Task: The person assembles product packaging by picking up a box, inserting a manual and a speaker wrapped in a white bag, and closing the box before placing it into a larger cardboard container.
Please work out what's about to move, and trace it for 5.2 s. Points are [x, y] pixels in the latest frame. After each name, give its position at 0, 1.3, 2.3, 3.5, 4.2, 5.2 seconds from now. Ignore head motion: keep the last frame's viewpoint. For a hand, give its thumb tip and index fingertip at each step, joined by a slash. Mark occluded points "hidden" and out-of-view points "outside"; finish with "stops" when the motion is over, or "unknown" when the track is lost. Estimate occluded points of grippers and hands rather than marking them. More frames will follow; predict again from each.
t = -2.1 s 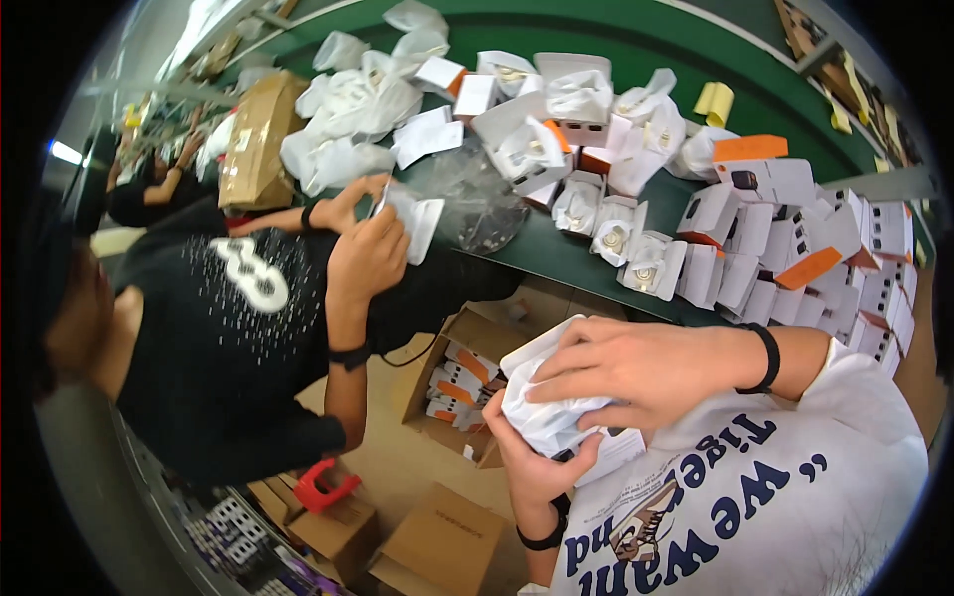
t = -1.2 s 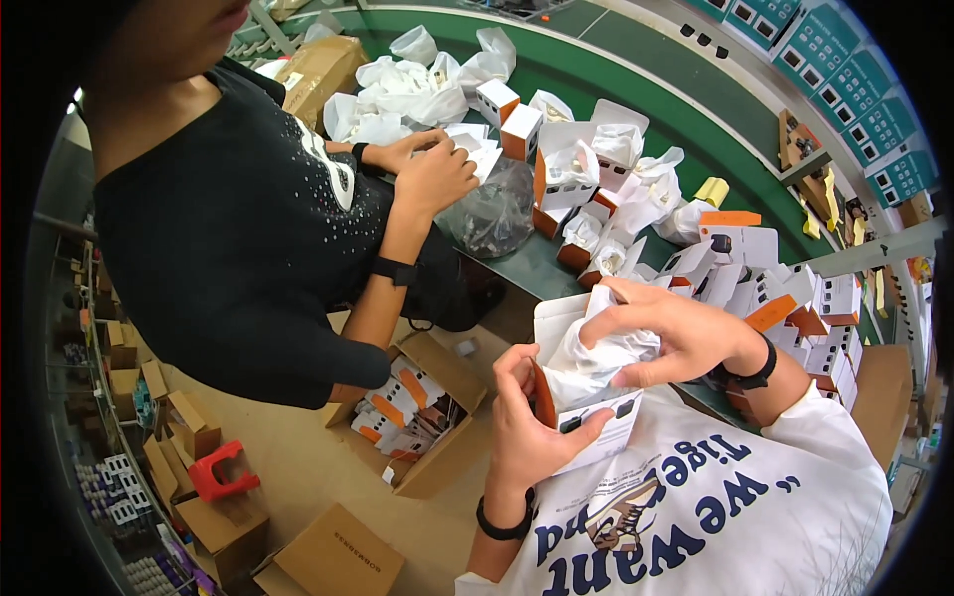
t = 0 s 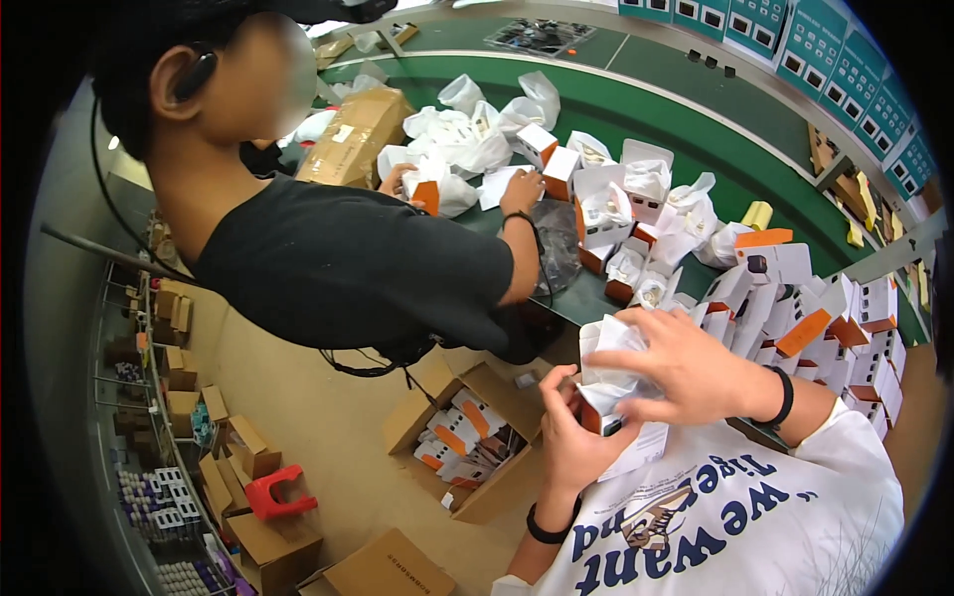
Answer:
white and orange product box: [620, 414] [544, 415] [525, 405] [517, 426] [519, 416] [574, 388]
speaker wrapped in white bag: [614, 372] [545, 406] [529, 400] [518, 424] [517, 413] [573, 381]
stack of paper manuals: hidden hidden [505, 184] [506, 191] [497, 169] [675, 375]
left hand: [637, 414]/[574, 365] [560, 435]/[497, 416] [547, 424]/[498, 408] [531, 436]/[494, 434] [532, 432]/[488, 421] [573, 405]/[549, 373]
right hand: [629, 400]/[602, 362] [575, 289]/[579, 289] [508, 198]/[510, 185] [507, 182]/[506, 179] [486, 170]/[490, 164] [673, 397]/[686, 377]

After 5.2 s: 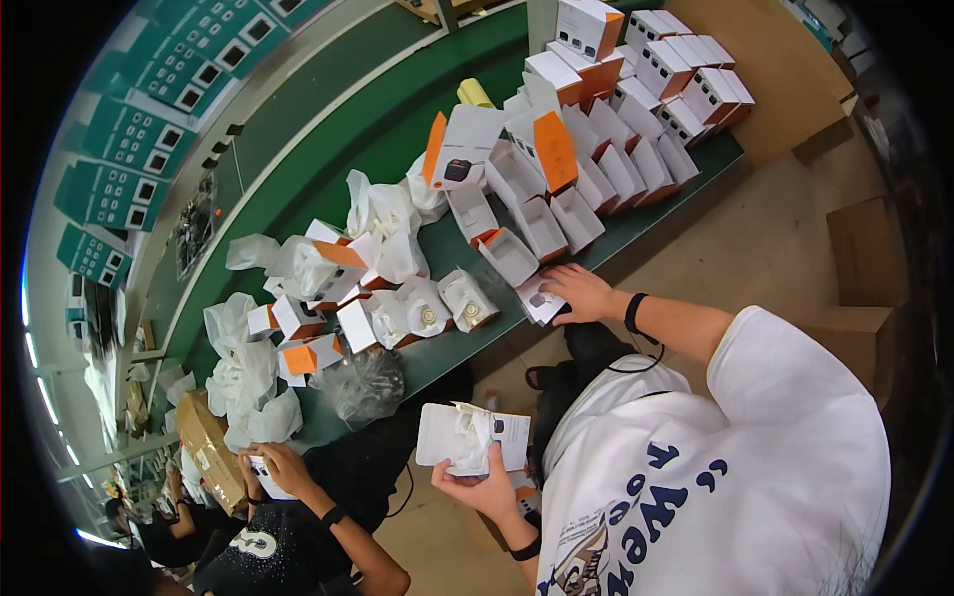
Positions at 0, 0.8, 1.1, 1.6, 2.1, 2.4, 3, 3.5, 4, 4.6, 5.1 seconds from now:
white and orange product box: [477, 440] [496, 402] [497, 405] [498, 392] [559, 413] [544, 416] [545, 427] [546, 432] [549, 427] [526, 432] [515, 422]
speaker wrapped in white bag: [470, 438] [492, 399] [493, 404] [491, 392] [519, 405] [519, 401] hidden hidden hidden hidden hidden
white paper manual: [540, 299] [533, 294] [535, 295] [525, 286] [520, 353] [512, 321] [518, 421] [533, 432] [543, 427] [533, 432] [536, 444]
left hand: [493, 448]/[449, 458] [517, 411]/[466, 424] [520, 414]/[469, 427] [520, 408]/[460, 410] [560, 406]/[483, 373] [552, 416]/[477, 383] [565, 421]/[476, 383] [575, 428]/[480, 390] [575, 423]/[482, 388] [566, 422]/[469, 396] [569, 430]/[476, 401]
right hand: [560, 313]/[547, 291] [548, 310]/[529, 296] [555, 313]/[548, 310] [553, 289]/[550, 301] [540, 349]/[485, 283] [529, 317]/[486, 266] [520, 391]/[493, 402] [535, 405]/[513, 418] [545, 404]/[531, 417] [552, 431]/[532, 423] [546, 435]/[529, 435]

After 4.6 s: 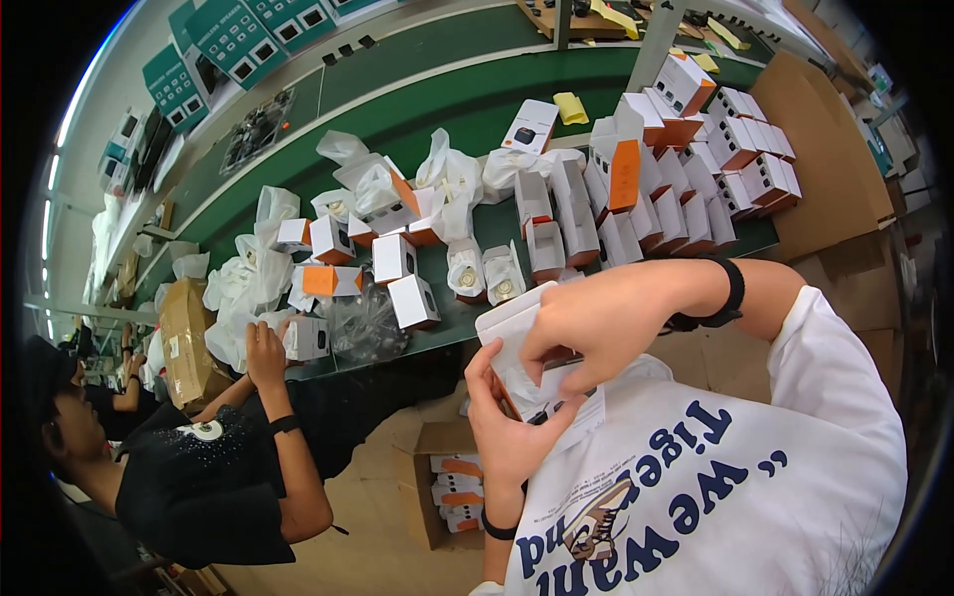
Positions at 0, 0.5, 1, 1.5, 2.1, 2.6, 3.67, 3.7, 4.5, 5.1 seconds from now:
white and orange product box: [540, 390] [532, 379] [528, 388] [521, 391] [520, 385] [520, 385] [514, 394] [510, 394] [500, 398] [437, 432]
speaker wrapped in white bag: hidden hidden hidden hidden [516, 398] [520, 400] [517, 407] [513, 407] [505, 415] [447, 451]
white paper manual: [555, 383] [550, 401] [548, 410] [543, 412] [537, 397] [541, 408] [538, 417] [536, 417] [531, 420] [462, 453]
left hand: [578, 392]/[499, 339] [577, 404]/[502, 347] [578, 405]/[497, 350] [571, 410]/[489, 357] [570, 401]/[483, 355] [570, 402]/[487, 354] [567, 411]/[478, 367] [567, 411]/[477, 367] [562, 416]/[465, 370] [496, 445]/[406, 415]
right hand: [573, 385]/[554, 376] [562, 393]/[543, 393] [566, 395]/[546, 396] [566, 401]/[544, 408] [561, 389]/[549, 390] [577, 404]/[571, 400] [563, 420]/[549, 415] [560, 419]/[547, 415] [559, 416]/[545, 414] [496, 447]/[477, 443]

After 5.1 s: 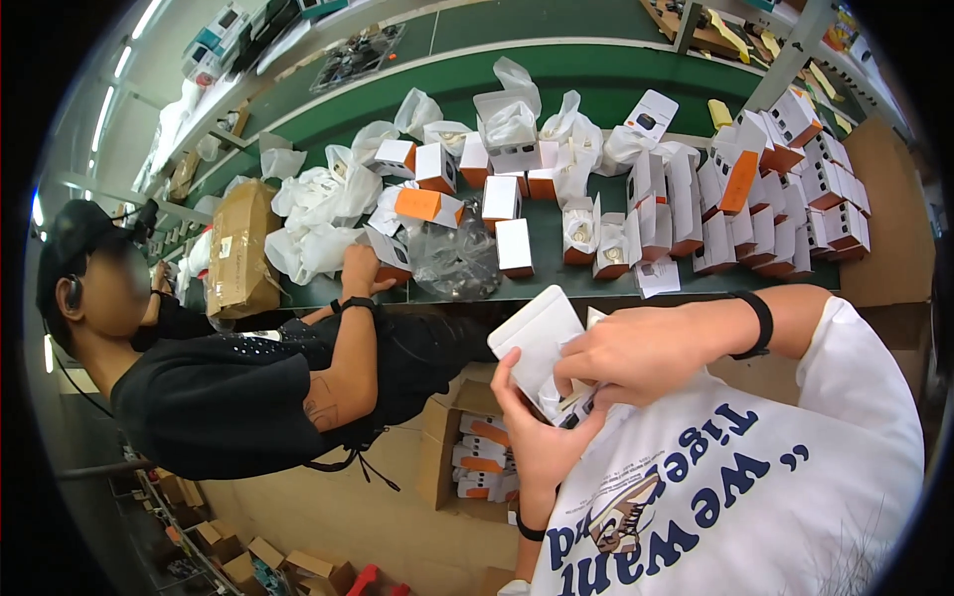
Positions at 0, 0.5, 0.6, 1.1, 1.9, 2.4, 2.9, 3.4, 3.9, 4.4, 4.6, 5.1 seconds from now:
white and orange product box: [549, 372] [529, 390] [535, 385] [548, 355] [550, 358] [565, 345] [561, 347] [540, 380] [530, 410] [521, 378] [539, 363] [568, 370]
speaker wrapped in white bag: [555, 395] [530, 406] [536, 399] [555, 356] [537, 366] [563, 349] [559, 350] [530, 385] [512, 418] [512, 383] [527, 364] [557, 381]
white paper manual: [575, 398] hidden hidden hidden [562, 333] [588, 328] [577, 328] hidden hidden hidden hidden hidden
coiled black cable: hidden hidden hidden hidden hidden hidden hidden hidden hidden [434, 247] [505, 348] [556, 376]
left hand: [605, 397]/[520, 348] [574, 402]/[495, 364] [580, 399]/[507, 356] [600, 379]/[504, 336] [603, 375]/[510, 361] [621, 365]/[548, 345] [609, 373]/[536, 346] [575, 394]/[492, 387] [560, 419]/[482, 430] [552, 391]/[461, 390] [577, 374]/[472, 362] [603, 397]/[513, 375]
right hand: [611, 396]/[593, 390] [578, 385]/[566, 377] [582, 376]/[578, 368] [625, 336]/[619, 326] [608, 354]/[597, 333] [618, 355]/[624, 347] [614, 350]/[620, 343] [460, 263]/[464, 266] [446, 274]/[443, 274] [445, 230]/[440, 230] [534, 329]/[524, 328] [596, 377]/[576, 366]

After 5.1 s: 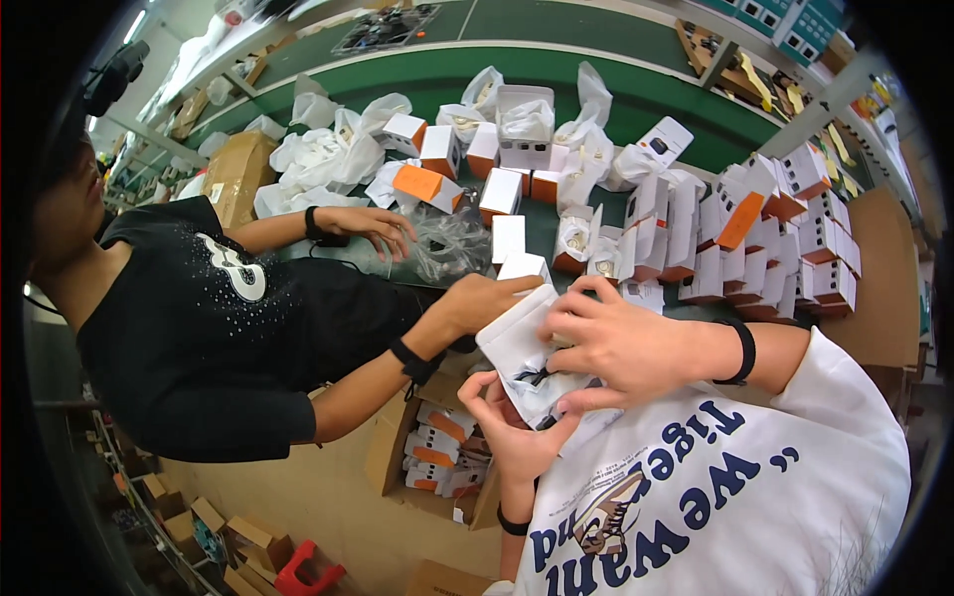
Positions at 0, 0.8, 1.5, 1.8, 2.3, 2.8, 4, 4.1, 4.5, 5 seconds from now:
white and orange product box: [549, 372] [617, 417] [699, 373] [702, 368] [676, 360] [666, 313] [860, 274] stops
coiled black cable: [537, 375] [608, 389] hidden hidden hidden hidden hidden hidden hidden hidden
white and orange box with bagged speaker: [607, 256] [607, 256] [607, 256] [607, 256] [607, 256] [607, 256] [614, 259] [617, 263] [618, 272] [529, 304]
left hand: [580, 405]/[493, 368] [632, 425]/[578, 401] [670, 369]/[663, 353] [690, 371]/[677, 355] [661, 363]/[642, 351] [610, 343]/[573, 300] [601, 301]/[578, 290] [606, 302]/[588, 298] [587, 311]/[576, 274] [534, 351]/[482, 301]
right hand: [577, 383]/[558, 369] [619, 385]/[595, 375] [697, 358]/[686, 347] [705, 371]/[694, 354] [683, 370]/[672, 336] [676, 338]/[679, 304] [719, 289]/[717, 280] [674, 320]/[668, 310] [604, 315]/[631, 277] [580, 295]/[578, 283]

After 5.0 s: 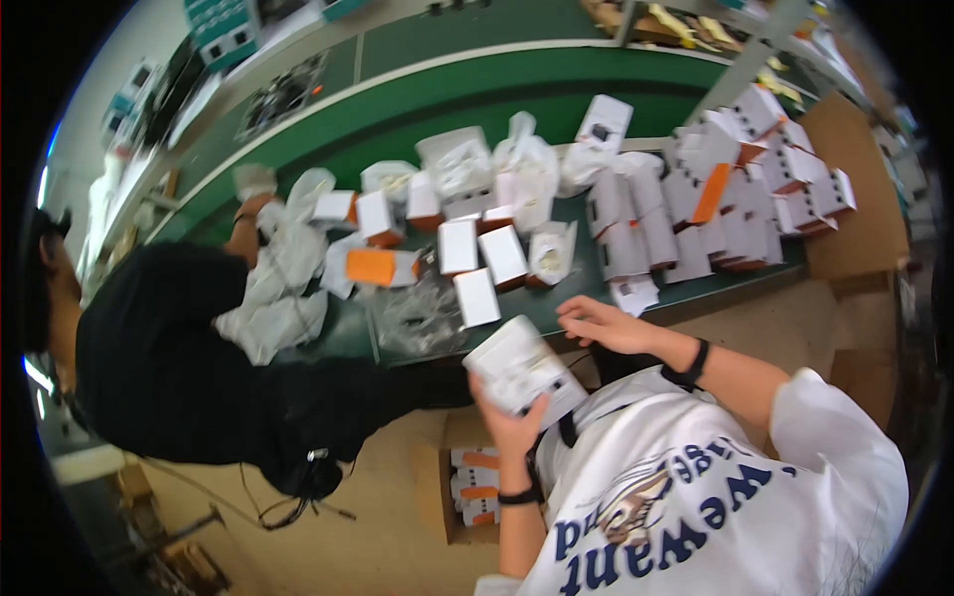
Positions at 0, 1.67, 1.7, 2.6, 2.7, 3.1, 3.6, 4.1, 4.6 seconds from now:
white and orange box with bagged speaker: [525, 375] [607, 405] [620, 391] [655, 391] [659, 394] [717, 361] [725, 325] [608, 345] [638, 402]
empty white and orange box: [498, 397] [498, 397] [498, 397] [513, 392] [531, 391] [609, 366] [579, 267] [600, 240] hidden
left hand: [542, 399]/[474, 372] [625, 425]/[580, 404] [641, 415]/[596, 390] [508, 410]/[508, 411] [520, 414]/[521, 413] [586, 416]/[584, 409] [565, 293]/[563, 285] [614, 369]/[531, 365] [647, 404]/[596, 439]
right hand: [567, 331]/[560, 313] [647, 410]/[619, 374] [652, 413]/[625, 380] [666, 413]/[660, 380] [671, 416]/[661, 382] [733, 386]/[716, 343] [743, 353]/[730, 307] [663, 328]/[637, 296] [614, 299]/[603, 293]

